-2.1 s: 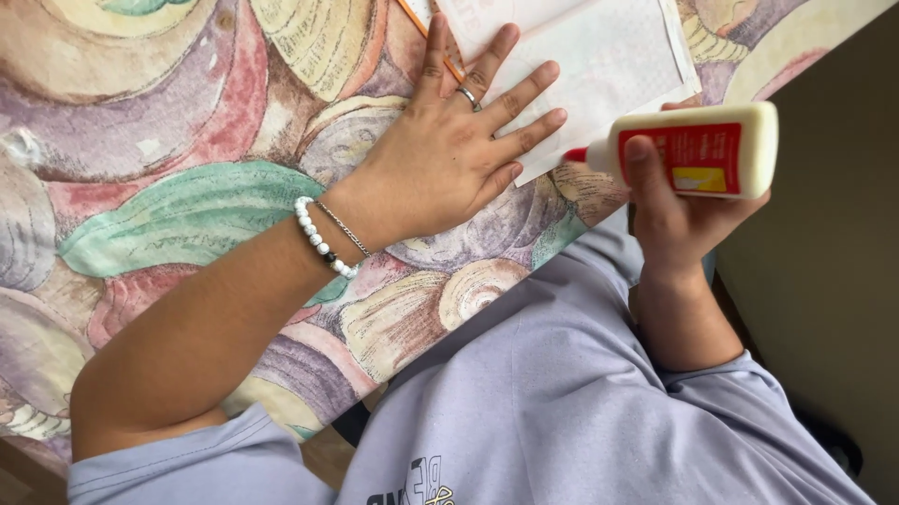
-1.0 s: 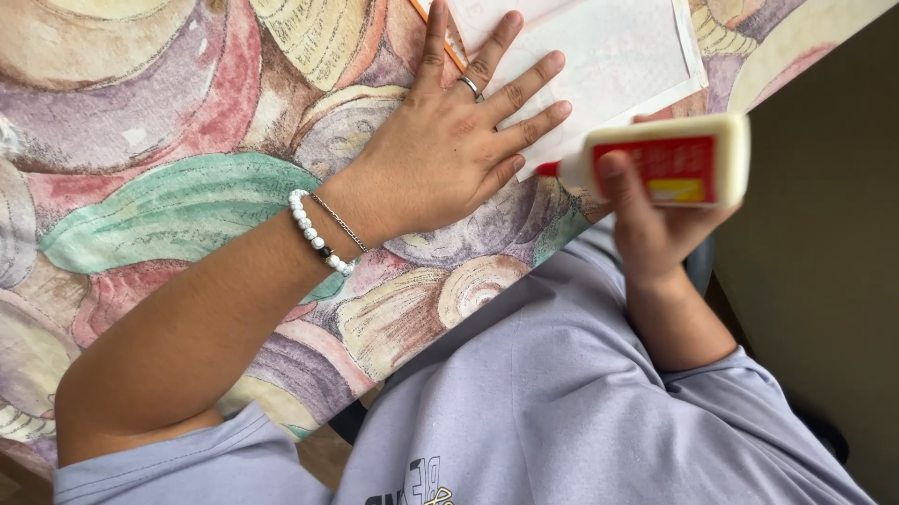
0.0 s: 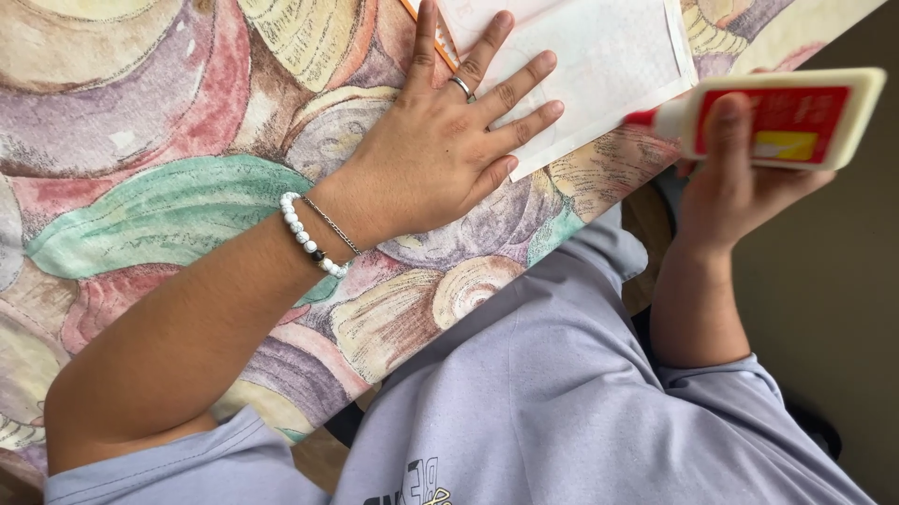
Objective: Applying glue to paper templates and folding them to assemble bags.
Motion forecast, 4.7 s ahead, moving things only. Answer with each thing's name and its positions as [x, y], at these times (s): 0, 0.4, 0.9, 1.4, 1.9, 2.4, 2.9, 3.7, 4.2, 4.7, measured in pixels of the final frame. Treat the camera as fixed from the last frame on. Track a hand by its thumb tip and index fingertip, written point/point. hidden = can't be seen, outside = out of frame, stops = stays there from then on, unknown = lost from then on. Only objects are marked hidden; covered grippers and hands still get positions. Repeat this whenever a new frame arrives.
white glue bottle with red nozzle: [766, 121] [798, 99] [820, 96] [796, 112] [820, 103] [816, 115] [858, 20] outside stops
orange and white paper bag template: [565, 59] [565, 59] [565, 59] [565, 59] [565, 59] [565, 59] [555, 59] [593, 126] [555, 204] [601, 160]
left hand: [524, 162]/[564, 108] [523, 163]/[565, 109] [524, 163]/[564, 110] [524, 162]/[563, 109] [523, 163]/[562, 111] [521, 162]/[564, 110] [522, 176]/[552, 129] [523, 230]/[524, 195] [525, 106]/[552, 161] [526, 128]/[520, 134]
right hand: [737, 100]/[804, 113] [782, 80]/[840, 96] [807, 75]/[846, 103] [783, 92]/[805, 112] [819, 78]/[786, 89] [798, 94]/[810, 110] outside [638, 109]/outside [649, 195]/[605, 154] [788, 133]/outside

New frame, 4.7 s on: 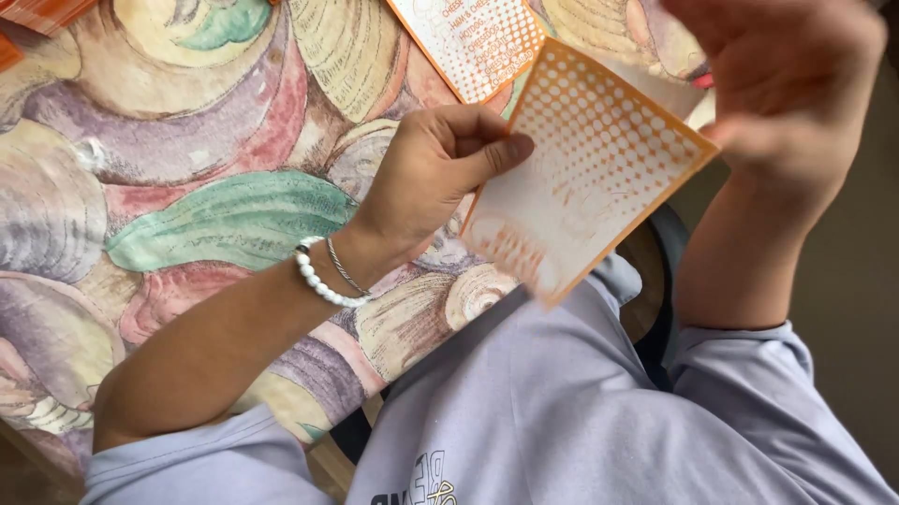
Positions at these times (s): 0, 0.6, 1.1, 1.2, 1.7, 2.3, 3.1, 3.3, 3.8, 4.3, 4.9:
orange and white paper bag template: [587, 171] [579, 116] [575, 115] [582, 120] [572, 115] [568, 142] [561, 170] [570, 177] [545, 182] [568, 165] [585, 159]
left hand: [528, 147]/[523, 153] [518, 147]/[516, 109] [522, 92]/[516, 72] [526, 107]/[519, 85] [474, 77]/[473, 59] [500, 96]/[491, 89] [451, 104]/[450, 111] [505, 232]/[515, 171] [499, 281]/[504, 201] [495, 266]/[506, 200] [519, 279]/[531, 221]
right hand: [724, 146]/outside [638, 69]/outside [644, 85]/outside [658, 88]/outside [600, 189]/[661, 3] [658, 147]/[736, 10] [624, 87]/[650, 57] [588, 109]/[587, 89] [566, 141]/[538, 134] [716, 91]/[682, 81] [618, 183]/[623, 168]

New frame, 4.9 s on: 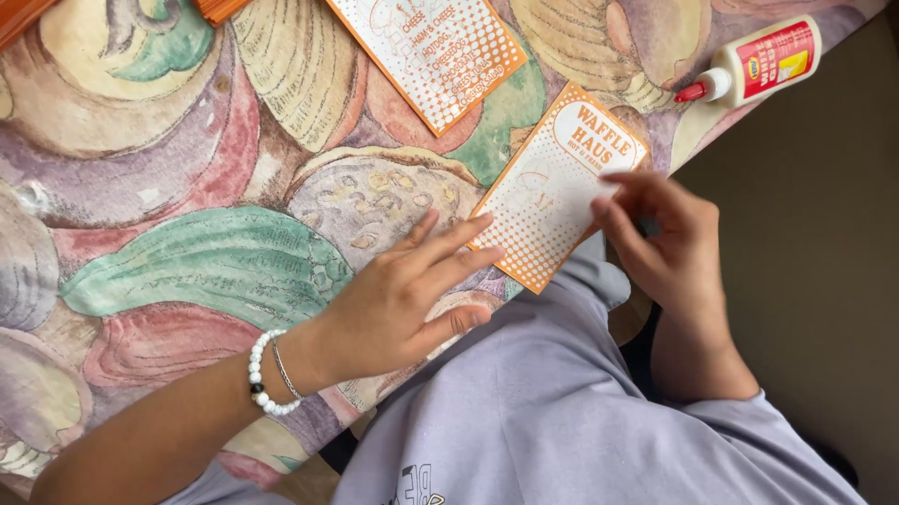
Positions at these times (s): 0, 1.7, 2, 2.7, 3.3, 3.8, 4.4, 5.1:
white glue bottle with red nozzle: [761, 65] [761, 65] [761, 65] [761, 65] [761, 65] [761, 65] [771, 87] [643, 171]
orange and white paper bag template: [559, 187] hidden hidden outside outside hidden hidden hidden
orange and white paper bag template: [428, 53] [428, 53] [428, 53] [427, 61] [429, 97] [442, 102] [511, 91] [494, 117]
left hand: [490, 317]/[503, 252] [413, 262]/[444, 271] [390, 184]/[428, 191] [447, 148]/[443, 73] [429, 126]/[455, 78] [425, 177]/[453, 127] [493, 171]/[520, 105] [475, 216]/[510, 146]

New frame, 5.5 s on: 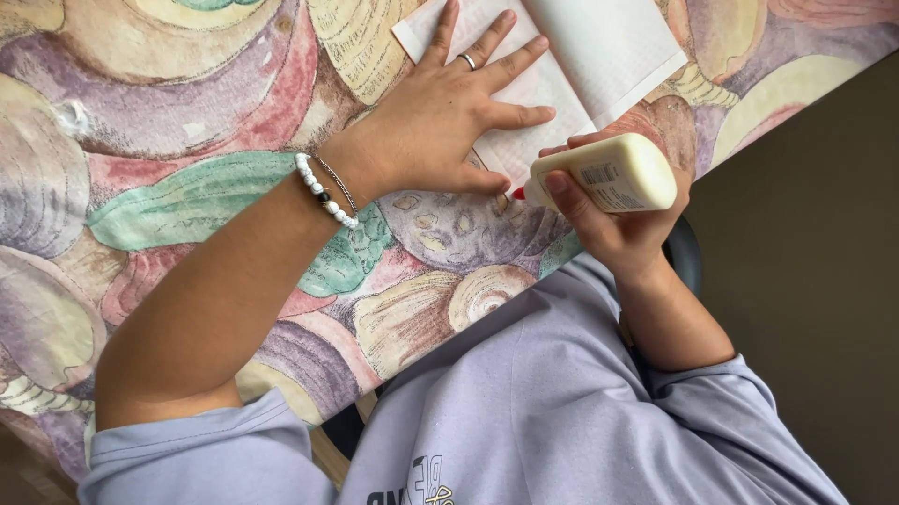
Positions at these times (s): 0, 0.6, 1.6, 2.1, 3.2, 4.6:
white glue bottle with red nozzle: [601, 175] [584, 185] [582, 171] [615, 156] [674, 116] [800, 120]
orange and white paper bag template: [551, 73] [551, 73] [551, 73] [551, 73] [551, 73] [454, 93]
left hand: [511, 191]/[554, 116] [509, 187]/[553, 111] [510, 186]/[554, 110] [505, 190]/[553, 113] [504, 193]/[554, 112] [475, 177]/[509, 114]
right hand: [550, 174]/[579, 150] [563, 175]/[637, 163] [586, 157]/[619, 145] [621, 139]/[652, 125] [668, 104]/[712, 92] [834, 106]/[856, 96]

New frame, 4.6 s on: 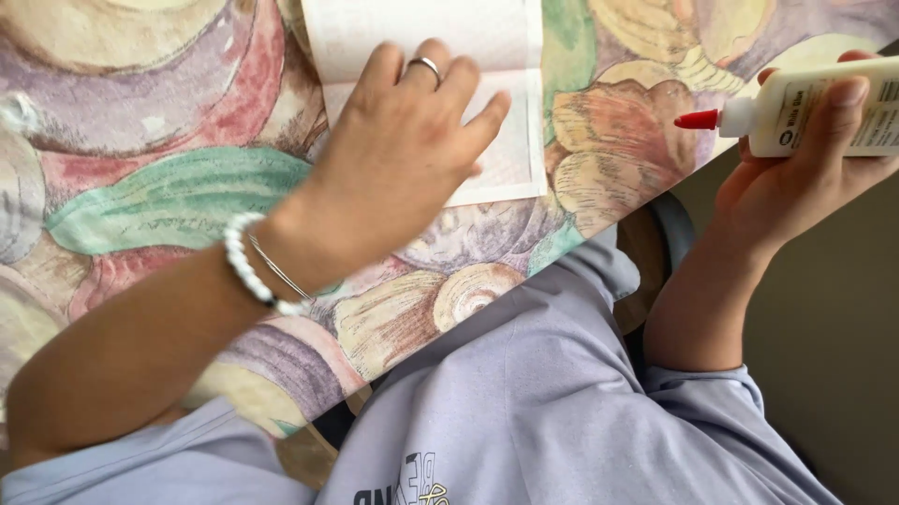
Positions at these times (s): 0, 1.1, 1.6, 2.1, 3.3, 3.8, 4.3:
white glue bottle with red nozzle: [815, 112] [582, 192] [571, 203] [603, 183] [647, 144] [676, 115] [713, 102]
left hand: [461, 169]/[497, 99] [457, 214]/[478, 137] stops
right hand: [852, 91]/[876, 79] [540, 180]/[562, 155] [545, 182]/[574, 156] [582, 163]/[639, 158] [631, 123]/[695, 111] [661, 92]/[715, 72] [703, 77]/[764, 73]

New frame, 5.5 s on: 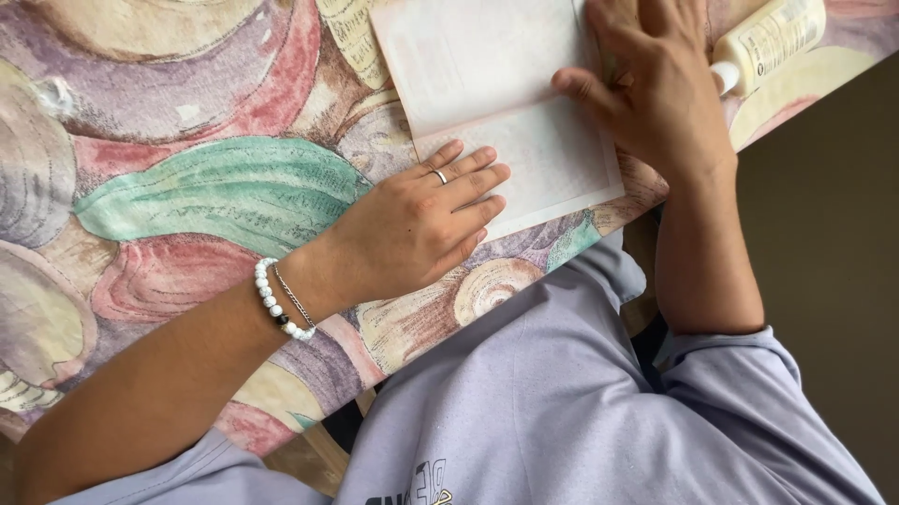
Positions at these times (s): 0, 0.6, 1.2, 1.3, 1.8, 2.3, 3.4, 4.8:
orange and white paper bag template: [503, 112] [529, 150] [524, 180] [509, 194] [569, 249] [611, 146] outside outside
left hand: [482, 233]/[500, 204] [482, 237]/[500, 207] [388, 95]/[425, 133] [470, 135]/[491, 147] [534, 187]/[548, 202] [540, 131]/[548, 147] outside outside
right hand: [562, 74]/[593, 21] [554, 143]/[562, 30] [592, 137]/[590, 106] [600, 154]/[569, 136] [673, 220]/[617, 134] [672, 95]/outside outside outside

